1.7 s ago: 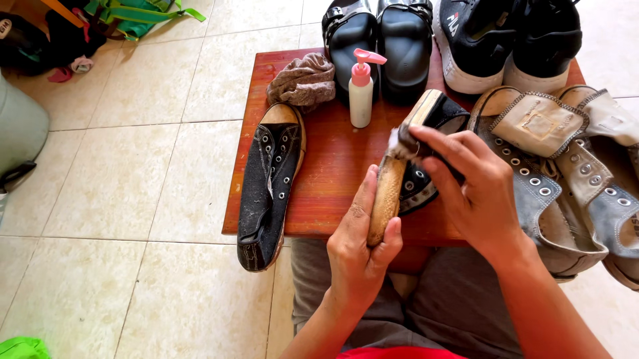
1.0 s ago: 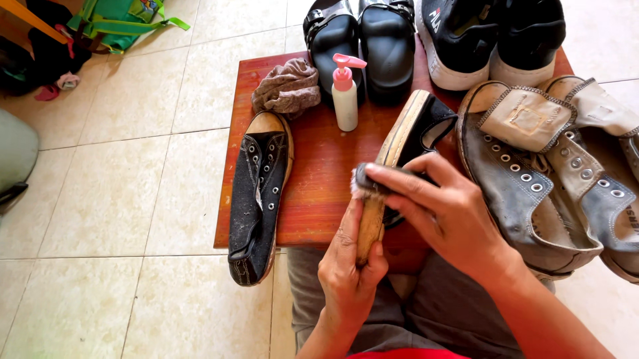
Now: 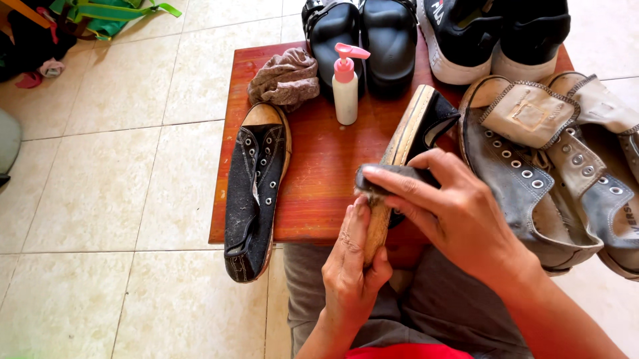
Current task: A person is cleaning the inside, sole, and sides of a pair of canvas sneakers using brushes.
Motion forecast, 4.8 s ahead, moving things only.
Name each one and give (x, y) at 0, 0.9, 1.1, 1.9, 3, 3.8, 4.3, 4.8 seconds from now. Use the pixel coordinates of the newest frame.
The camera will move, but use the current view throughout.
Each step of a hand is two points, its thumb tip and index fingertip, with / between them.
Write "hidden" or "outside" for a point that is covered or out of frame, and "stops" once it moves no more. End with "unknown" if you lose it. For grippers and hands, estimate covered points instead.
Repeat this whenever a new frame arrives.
black canvas sneaker: (403, 160) (398, 178) (400, 178) (399, 185) (400, 185) (400, 187) (402, 187) (399, 178)
dark scrub brush with white bristles: (389, 182) (397, 151) (407, 141) (411, 141) (395, 180) (423, 120) (402, 164) (388, 190)
left hand: (383, 247)/(360, 211) (373, 254)/(356, 220) (374, 261)/(359, 226) (377, 269)/(362, 236) (375, 269)/(361, 236) (377, 274)/(364, 241) stops
right hand: (394, 196)/(375, 165) (414, 154)/(400, 125) (412, 161)/(398, 133) (420, 147)/(408, 120) (405, 199)/(383, 170) (423, 135)/(409, 113) (405, 184)/(387, 157) (397, 201)/(376, 172)

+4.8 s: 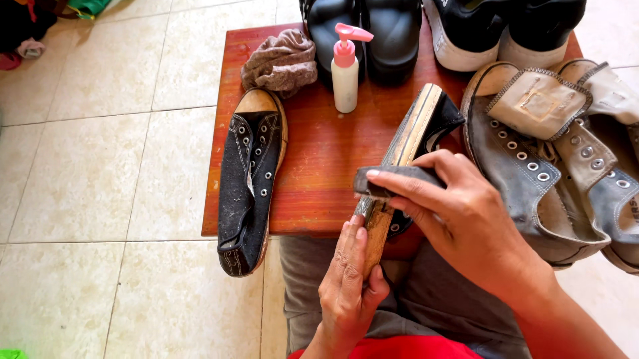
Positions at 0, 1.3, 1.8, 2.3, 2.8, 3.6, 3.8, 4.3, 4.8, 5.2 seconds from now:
black canvas sneaker: (402, 170) (402, 173) (402, 177) (397, 182) (399, 184) (397, 178) (399, 178) (411, 180) (421, 173) (417, 170)
dark scrub brush with white bristles: (391, 182) (393, 176) (417, 129) (429, 104) (425, 99) (406, 132) (399, 156) (430, 94) (435, 93) (442, 88)
left hand: (376, 269)/(363, 235) (371, 267)/(358, 234) (372, 268)/(359, 234) (373, 267)/(360, 235) (373, 267)/(360, 235) (371, 265)/(358, 232) (371, 266)/(358, 233) (384, 247)/(372, 201) (430, 160)/(385, 141) (416, 161)/(389, 153)
right hand: (401, 194)/(380, 163) (396, 193)/(381, 163) (432, 142)/(429, 109) (433, 116)/(430, 86) (426, 115)/(420, 87) (420, 141)/(413, 112) (405, 175)/(389, 145) (430, 104)/(430, 74) (433, 102)/(432, 74) (439, 104)/(434, 71)

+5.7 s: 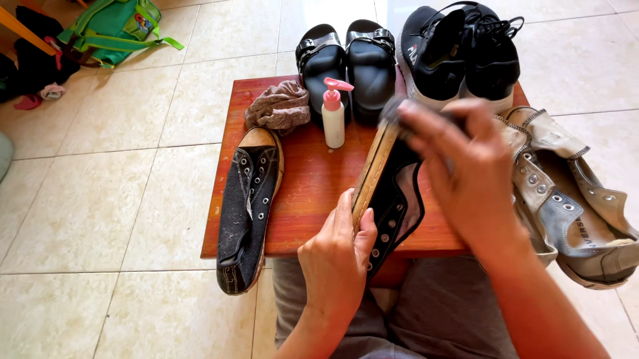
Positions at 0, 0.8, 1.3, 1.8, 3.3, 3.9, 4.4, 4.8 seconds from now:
black canvas sneaker: (385, 197) (384, 212) (382, 213) (382, 211) (387, 206) (396, 207) (387, 205) (385, 203)
dark scrub brush with white bristles: (414, 118) (400, 138) (384, 162) (382, 171) (392, 163) (406, 144) (395, 151) (378, 177)
left hand: (370, 215)/(348, 190) (367, 232)/(349, 207) (366, 232)/(349, 205) (371, 229)/(351, 203) (379, 224)/(356, 198) (384, 225)/(362, 200) (377, 223)/(355, 199) (373, 224)/(353, 200)
right hand: (422, 129)/(415, 101) (399, 161)/(381, 140) (384, 181)/(366, 162) (383, 194)/(366, 172) (395, 182)/(380, 159) (403, 164)/(389, 143) (397, 173)/(381, 150) (381, 192)/(364, 169)

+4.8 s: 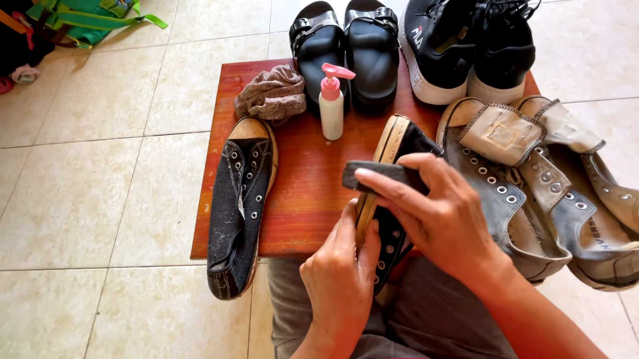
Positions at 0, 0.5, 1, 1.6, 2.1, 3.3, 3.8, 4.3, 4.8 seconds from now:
black canvas sneaker: (387, 204) (389, 203) (390, 204) (389, 207) (396, 207) (398, 208) (394, 211) (393, 215) (397, 223)
dark scrub brush with white bristles: (381, 177) (379, 194) (386, 181) (398, 153) (440, 110) (453, 104) (452, 106) (440, 116) (432, 125)
left hand: (374, 228)/(352, 200) (371, 229)/(352, 207) (375, 229)/(352, 202) (372, 230)/(355, 202) (384, 201)/(371, 173) (377, 162)/(373, 128) (372, 169)/(368, 135) (375, 169)/(373, 137) (381, 178)/(381, 147)
right hand: (384, 193)/(366, 169) (382, 209)/(364, 189) (395, 189)/(381, 166) (396, 180)/(381, 157) (451, 116)/(443, 87) (481, 124)/(453, 75) (479, 126)/(441, 82) (463, 134)/(428, 93) (460, 138)/(427, 102)

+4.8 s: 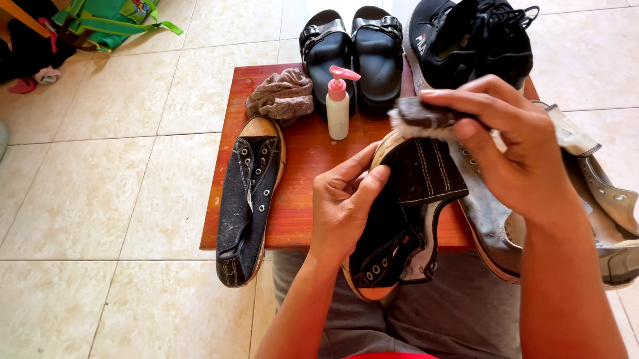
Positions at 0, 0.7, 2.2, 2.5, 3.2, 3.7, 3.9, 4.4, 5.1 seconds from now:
black canvas sneaker: (399, 212) (394, 220) (391, 226) (394, 228) (393, 227) (395, 224) (397, 225) (390, 218) (375, 217)
dark scrub brush with white bristles: (431, 118) (439, 124) (445, 135) (408, 149) (445, 136) (446, 133) (409, 148) (400, 136) (404, 154)
left hand: (384, 170)/(385, 142) (378, 179)/(382, 156) (378, 186)/(384, 165) (379, 190)/(381, 165) (380, 189)/(386, 166) (380, 192)/(385, 167) (376, 192)/(382, 166) (358, 184)/(369, 158) (337, 180)/(349, 158)
right hand: (456, 129)/(427, 97) (457, 125)/(437, 99) (456, 137)/(436, 116) (422, 155)/(396, 133) (462, 134)/(440, 115) (458, 139)/(435, 119) (445, 149)/(417, 121) (433, 149)/(411, 112) (421, 173)/(406, 142)

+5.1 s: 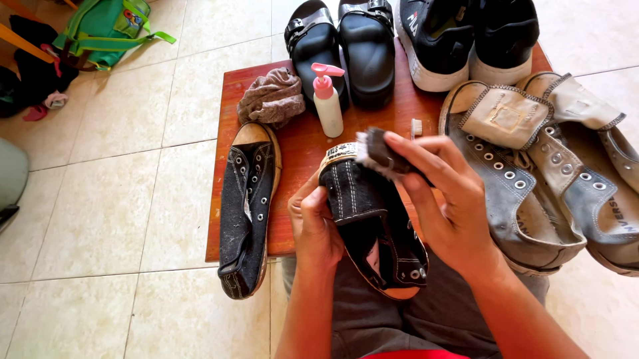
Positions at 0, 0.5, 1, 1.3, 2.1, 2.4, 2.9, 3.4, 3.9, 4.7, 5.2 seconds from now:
black canvas sneaker: (371, 219) (376, 220) (378, 215) (373, 214) (373, 227) (369, 226) (360, 226) (318, 209) (338, 204) (376, 196) (392, 193)
dark scrub brush with white bristles: (387, 156) (387, 151) (390, 144) (413, 178) (377, 179) (404, 182) (408, 200) (437, 174) (414, 139) (409, 140) (358, 260)
left hand: (327, 185)/(339, 159) (332, 189)/(348, 164) (335, 185)/(351, 161) (323, 186)/(336, 160) (330, 189)/(348, 178) (308, 190)/(333, 170) (285, 191)/(324, 165) (219, 243)/(229, 192) (269, 264)/(259, 215) (346, 273)/(326, 228) (359, 281)/(337, 234)
right hand: (408, 175)/(389, 142) (409, 172)/(391, 135) (410, 170)/(398, 129) (415, 202)/(418, 163) (394, 197)/(377, 166) (414, 205)/(406, 171) (417, 219)/(410, 187) (443, 194)/(447, 160) (426, 151)/(421, 119) (420, 156)/(414, 128) (373, 283)/(351, 249)

